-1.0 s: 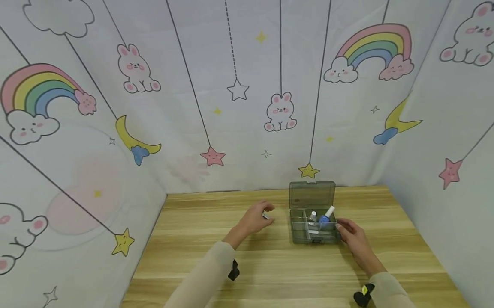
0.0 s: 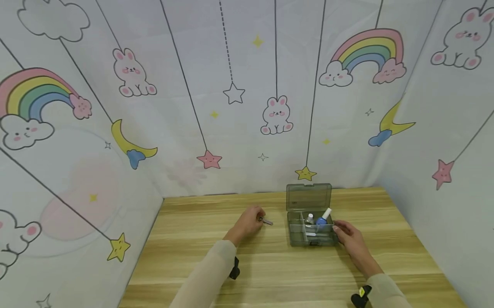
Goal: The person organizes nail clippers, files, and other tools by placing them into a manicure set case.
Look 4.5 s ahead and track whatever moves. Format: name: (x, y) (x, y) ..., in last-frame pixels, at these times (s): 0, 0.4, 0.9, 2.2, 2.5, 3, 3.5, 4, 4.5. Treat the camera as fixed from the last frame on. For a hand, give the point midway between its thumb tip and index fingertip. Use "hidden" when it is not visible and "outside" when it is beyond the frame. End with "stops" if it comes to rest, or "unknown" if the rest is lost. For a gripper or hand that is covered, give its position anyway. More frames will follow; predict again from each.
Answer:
small silver nail clipper: (266, 222) (266, 221) (267, 213) (294, 218) (295, 218) (297, 218) (296, 228) stops
left hand: (259, 218) (259, 220) (262, 211) (287, 215) (288, 216) (287, 214) (268, 214) (262, 221) (262, 224)

